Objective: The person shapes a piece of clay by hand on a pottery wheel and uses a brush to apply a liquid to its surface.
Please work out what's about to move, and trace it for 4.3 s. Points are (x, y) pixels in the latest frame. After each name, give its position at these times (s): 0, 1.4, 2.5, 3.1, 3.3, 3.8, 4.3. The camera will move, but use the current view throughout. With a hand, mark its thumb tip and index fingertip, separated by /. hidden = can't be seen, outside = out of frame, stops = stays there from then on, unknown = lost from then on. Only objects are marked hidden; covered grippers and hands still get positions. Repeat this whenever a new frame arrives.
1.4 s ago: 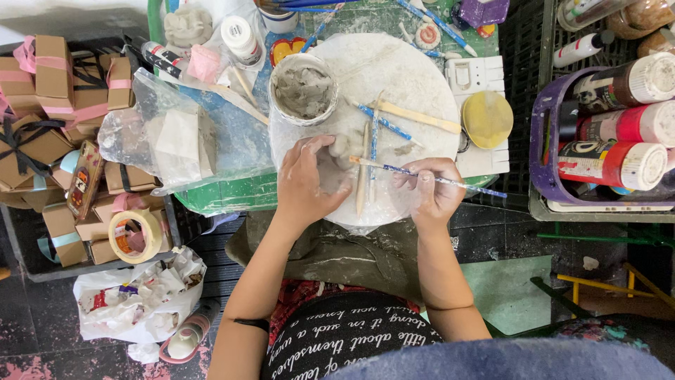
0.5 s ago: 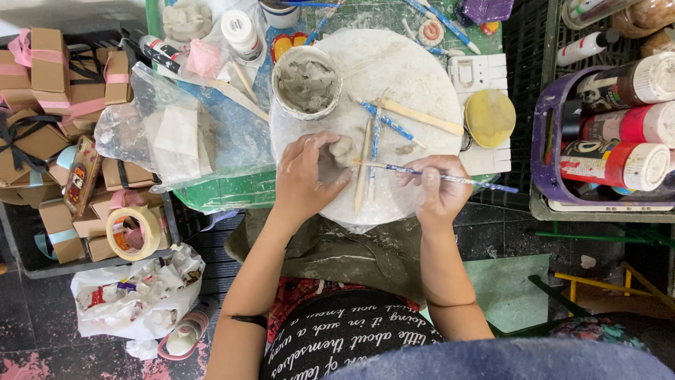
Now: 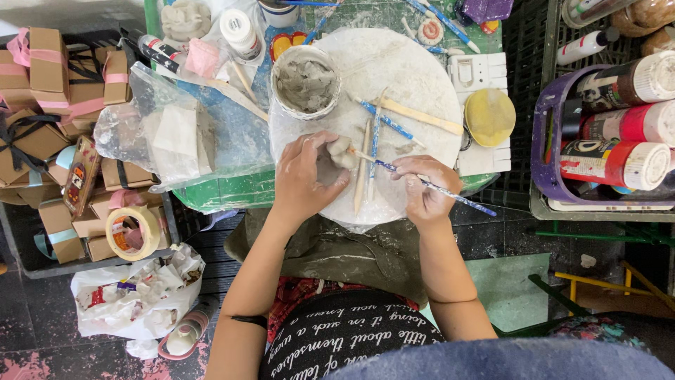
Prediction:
thin dark blue paintbrush: (422, 182) (410, 210) (403, 211) (415, 199) (410, 199) (409, 204) (413, 206)
left hand: (345, 172)/(331, 136) (347, 172)/(334, 139) (349, 171)/(333, 143) (348, 174)/(338, 135) (348, 173)/(339, 136) (348, 175)/(345, 138) (347, 175)/(346, 137)
right hand: (408, 174)/(405, 169) (395, 200)/(394, 186) (387, 198)/(383, 189) (404, 190)/(395, 183) (398, 189)/(391, 184) (395, 193)/(388, 188) (401, 192)/(394, 189)

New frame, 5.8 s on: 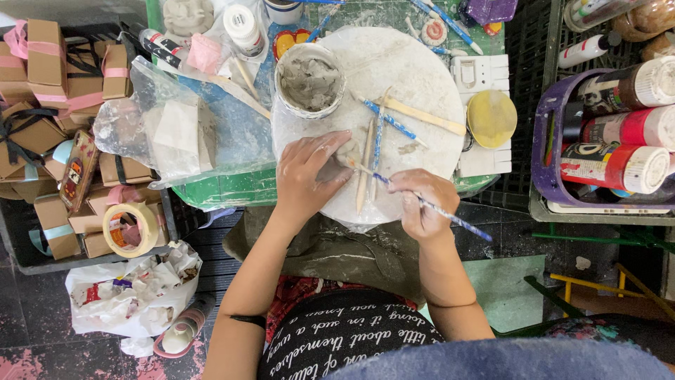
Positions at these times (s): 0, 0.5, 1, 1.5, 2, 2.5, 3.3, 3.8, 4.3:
small gray clay figure: (348, 155) (350, 147) stops
thin dark blue paintbrush: (419, 199) (439, 198) (424, 190) (400, 154) (392, 141) (400, 140) (395, 130) (380, 142) (403, 142)
left hand: (350, 172)/(347, 135) (356, 169)/(347, 126) (361, 155)/(336, 118) (361, 166)/(337, 120) (353, 172)/(344, 126) (357, 171)/(348, 127) (360, 165)/(349, 127) (347, 164)/(349, 125) (362, 165)/(348, 125)
right hand: (407, 188)/(400, 187) (429, 185)/(417, 181) (407, 181)/(403, 177) (362, 167)/(385, 140) (354, 160)/(373, 133) (362, 163)/(382, 129) (366, 156)/(379, 124) (350, 160)/(373, 130) (376, 160)/(397, 130)

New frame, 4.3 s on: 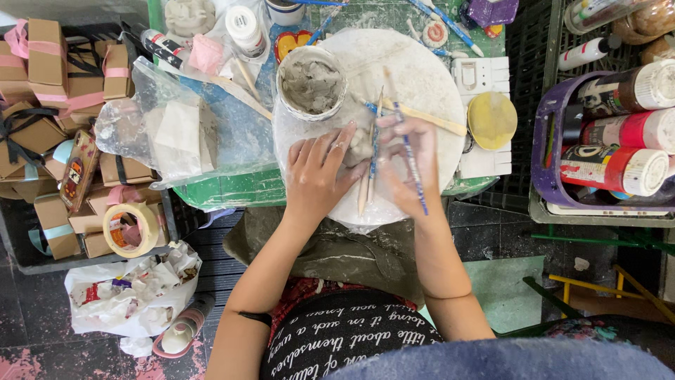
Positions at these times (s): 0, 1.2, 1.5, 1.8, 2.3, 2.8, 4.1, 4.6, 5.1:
small gray clay figure: (358, 146) (351, 152) stops
thin dark blue paintbrush: (406, 142) (441, 180) (426, 204) (410, 214) (410, 213) (431, 218) (443, 201) (433, 181) (435, 182)
left hand: (365, 165)/(352, 125) (361, 169)/(345, 134) (363, 171)/(345, 135) (356, 174)/(343, 130) stops
right hand: (379, 160)/(400, 130) (414, 168)/(409, 159) (414, 198)/(406, 185) (396, 206)/(391, 198) (395, 203)/(388, 195) (408, 203)/(399, 195) (428, 189)/(414, 176) (422, 173)/(411, 160) (432, 168)/(425, 156)

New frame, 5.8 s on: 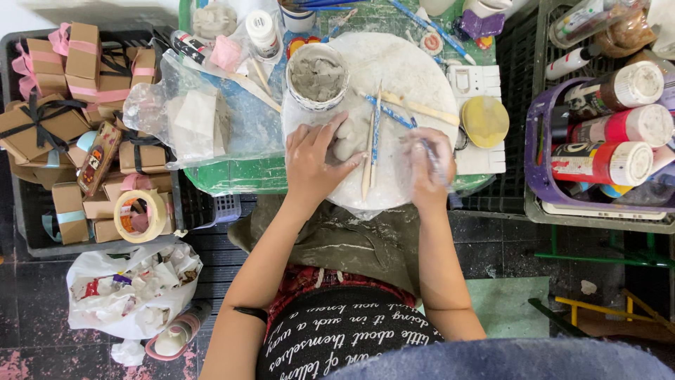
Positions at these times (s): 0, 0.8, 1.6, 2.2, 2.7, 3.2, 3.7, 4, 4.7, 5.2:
small gray clay figure: (347, 141) (331, 146) (315, 140) (354, 133) (353, 134) (356, 139) (357, 146) stops
thin dark blue paintbrush: (432, 160) (401, 123) (398, 119) stops
light blue sculpting tool with white tips: (376, 135) (376, 135) (376, 135) (379, 123) (419, 138) (462, 167) (430, 179) (424, 184) (416, 187) (417, 188)
left hand: (361, 158)/(344, 114) (346, 160)/(329, 123) (299, 138)/(327, 115) (365, 145)/(344, 120) (362, 149)/(348, 112) (364, 153)/(359, 112) (364, 163)/(363, 121) stops
right hand: (417, 144)/(417, 131) (405, 145)/(395, 122) (391, 147)/(391, 132) (383, 134)/(387, 113) (422, 131)/(431, 109) (428, 151)/(421, 148) (396, 158)/(406, 154) (394, 162)/(400, 155) (388, 164)/(395, 158) (389, 165)/(396, 161)

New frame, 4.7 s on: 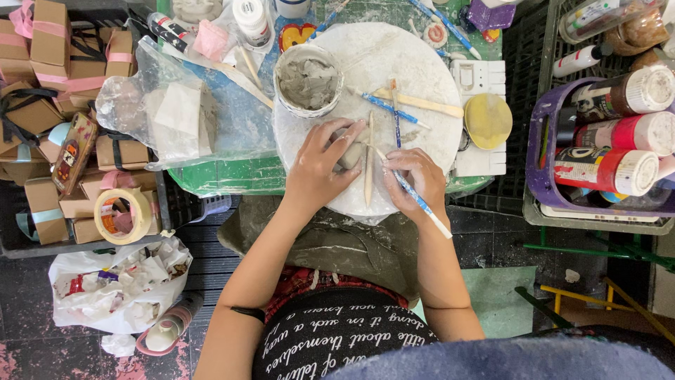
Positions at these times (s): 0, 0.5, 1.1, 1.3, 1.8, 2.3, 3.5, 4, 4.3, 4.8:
light blue sculpting tool with white tips: (412, 193) (414, 194) (410, 192) (408, 192) (410, 194) (431, 194) (405, 189) (408, 191) (405, 189) (403, 189)
right hand: (384, 168)/(392, 163) (385, 169)/(393, 166) (384, 167)/(392, 162) (383, 169)/(390, 164) (384, 170)/(390, 166) (401, 167)/(408, 164) (378, 164)/(384, 158) stops

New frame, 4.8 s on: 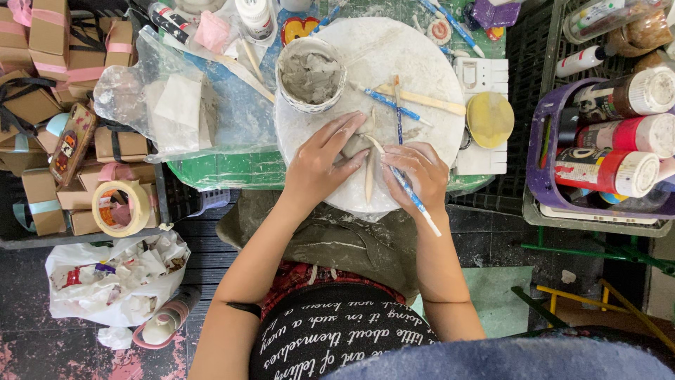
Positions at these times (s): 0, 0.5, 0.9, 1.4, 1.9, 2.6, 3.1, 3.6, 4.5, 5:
small gray clay figure: (355, 144) (355, 144) (346, 143) (337, 139) (339, 138) (361, 139) (358, 141) stops
light blue sculpting tool with white tips: (406, 187) (409, 191) (436, 191) (368, 147) (386, 165) (434, 177) (422, 184) (420, 182) stops
white tub of wet clay: (310, 75) (310, 75) (310, 75) (310, 75) (328, 77) (307, 73) stops
left hand: (365, 155)/(360, 115) (366, 154)/(360, 114) (359, 157)/(344, 124) (354, 158)/(322, 103) (351, 156)/(324, 104) (368, 154)/(362, 116) (367, 154)/(374, 116) stops
right hand: (384, 163)/(387, 156) (386, 168)/(391, 162) (405, 168)/(418, 164) (354, 131)/(356, 119) (375, 155)/(374, 146) (411, 162)/(414, 151) (397, 159)/(405, 152) stops

